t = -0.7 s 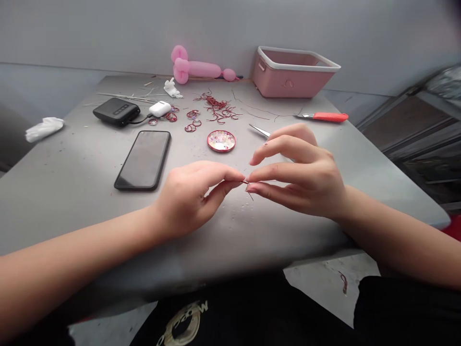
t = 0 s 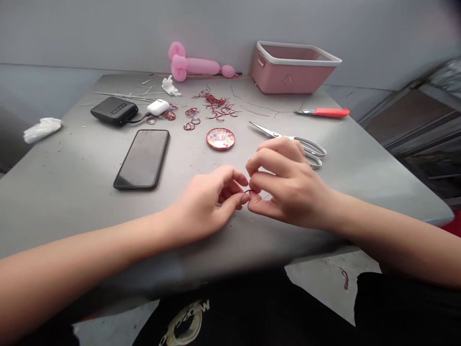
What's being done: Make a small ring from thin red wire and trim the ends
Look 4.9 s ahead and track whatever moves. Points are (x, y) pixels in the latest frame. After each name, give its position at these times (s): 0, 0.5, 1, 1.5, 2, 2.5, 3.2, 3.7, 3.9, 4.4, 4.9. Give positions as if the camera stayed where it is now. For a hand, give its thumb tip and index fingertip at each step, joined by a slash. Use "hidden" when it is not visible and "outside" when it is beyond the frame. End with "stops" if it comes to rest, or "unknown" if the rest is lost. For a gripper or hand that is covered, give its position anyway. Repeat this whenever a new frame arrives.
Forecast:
left hand: (247, 197)/(246, 190) (246, 191)/(237, 190) (238, 188)/(236, 189) (246, 189)/(239, 201) (246, 198)/(246, 206) (245, 189)/(247, 197) (240, 188)/(238, 182) (241, 197)/(241, 189) (246, 207)/(242, 191) (252, 192)/(239, 183) (249, 192)/(238, 186)
right hand: (245, 188)/(255, 193) (256, 189)/(250, 193) (246, 193)/(243, 194) (250, 185)/(251, 191) (260, 190)/(261, 200) (249, 193)/(260, 209) (254, 192)/(250, 188) (252, 192)/(257, 193) (249, 189)/(256, 196) (256, 186)/(249, 197) (244, 193)/(238, 195)

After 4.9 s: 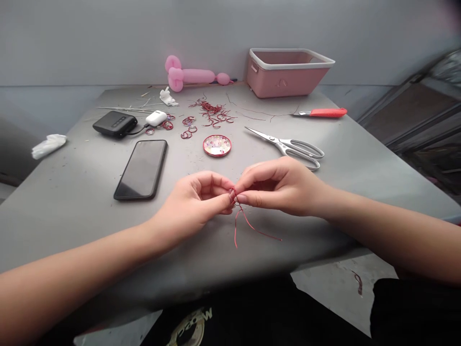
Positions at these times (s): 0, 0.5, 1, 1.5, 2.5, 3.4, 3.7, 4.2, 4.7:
thin red wire ring with bead: (236, 199) (239, 197) (242, 203) (244, 200) (237, 190) (236, 182) (238, 188) (243, 195) (246, 192)
left hand: (244, 199)/(234, 193) (240, 190)/(232, 204) (245, 198)/(240, 207) (241, 200)/(242, 205) (231, 200)/(236, 204) (231, 189)/(235, 190) (232, 193)/(238, 195) (240, 199)/(242, 192) (248, 201)/(240, 199)
right hand: (238, 201)/(234, 203) (246, 195)/(247, 201) (254, 189)/(256, 201) (247, 202)/(251, 201) (250, 198)/(246, 212) (243, 185)/(236, 179) (245, 185)/(243, 190) (243, 202)/(249, 199) (251, 190)/(256, 200)

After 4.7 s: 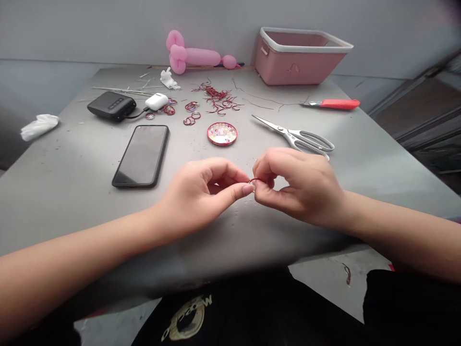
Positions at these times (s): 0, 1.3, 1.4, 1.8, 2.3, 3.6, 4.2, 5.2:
thin red wire ring with bead: (254, 183) (252, 196) (253, 196) (254, 202) (257, 206) (254, 180) (247, 185) (259, 186)
left hand: (256, 192)/(247, 189) (244, 196)/(248, 200) (245, 197)/(249, 199) (261, 208)/(254, 193) (262, 213)/(254, 210) (250, 189)/(252, 194) (245, 192)/(239, 186) (261, 196)/(238, 168)
right hand: (258, 180)/(264, 191) (263, 187)/(263, 199) (265, 187)/(263, 200) (263, 179)/(260, 185) (260, 212)/(263, 209) (264, 189)/(261, 207) (253, 187)/(250, 186) (264, 192)/(269, 190)

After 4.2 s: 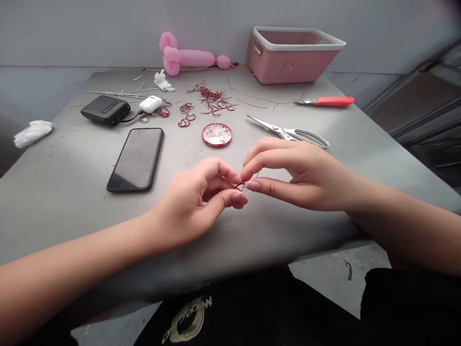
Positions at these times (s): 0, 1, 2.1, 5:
thin red wire ring with bead: (241, 186) (253, 188) (259, 196) (254, 180)
left hand: (240, 194)/(234, 188) (255, 198)/(231, 170) (256, 203)/(231, 188) (235, 195)/(252, 203)
right hand: (248, 189)/(244, 188) (258, 194)/(263, 191) (265, 191)/(276, 197) unknown

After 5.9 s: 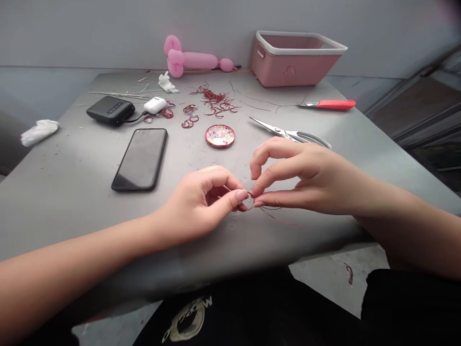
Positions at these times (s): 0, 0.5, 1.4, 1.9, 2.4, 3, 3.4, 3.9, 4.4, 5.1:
thin red wire ring with bead: (249, 199) (249, 203) (252, 206) (245, 215) (245, 213) (254, 203) (253, 204) (255, 211) (255, 213) (250, 191)
left hand: (249, 195)/(247, 204) (243, 202)/(245, 211) (253, 200)/(246, 216) (253, 213)/(240, 219) (251, 216)/(240, 221) (261, 195)/(250, 201) (264, 197)/(250, 203) (268, 211)/(252, 211) (267, 216)/(255, 216) (256, 191)/(248, 196)
right hand: (253, 201)/(255, 201) (250, 204)/(255, 206) (259, 202)/(254, 207) (257, 209)/(247, 213) (254, 209)/(246, 215) (255, 195)/(247, 197) (257, 194)/(247, 198) (258, 193)/(252, 206) (260, 205)/(253, 210) (261, 184)/(251, 188)

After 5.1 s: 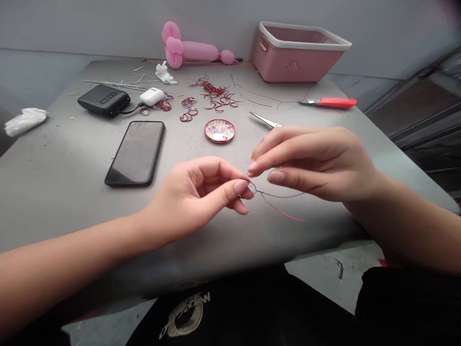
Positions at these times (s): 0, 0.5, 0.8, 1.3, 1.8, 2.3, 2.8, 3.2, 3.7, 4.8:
left hand: (257, 189)/(249, 194) (248, 185)/(248, 188) (245, 189)/(246, 188) (241, 187)/(248, 182) (249, 187)/(246, 181) (250, 197)/(247, 189) (252, 187)/(243, 183) (261, 204)/(245, 193) (262, 203)/(247, 199) (257, 200)/(249, 196)
right hand: (263, 181)/(253, 184) (264, 189)/(261, 190) (250, 186)/(252, 189) (256, 184)/(259, 188) (258, 182)/(259, 187) (255, 188)/(260, 193) (261, 194)/(255, 192) (256, 189)/(268, 193) (260, 196)/(255, 203) (262, 200)/(260, 200)

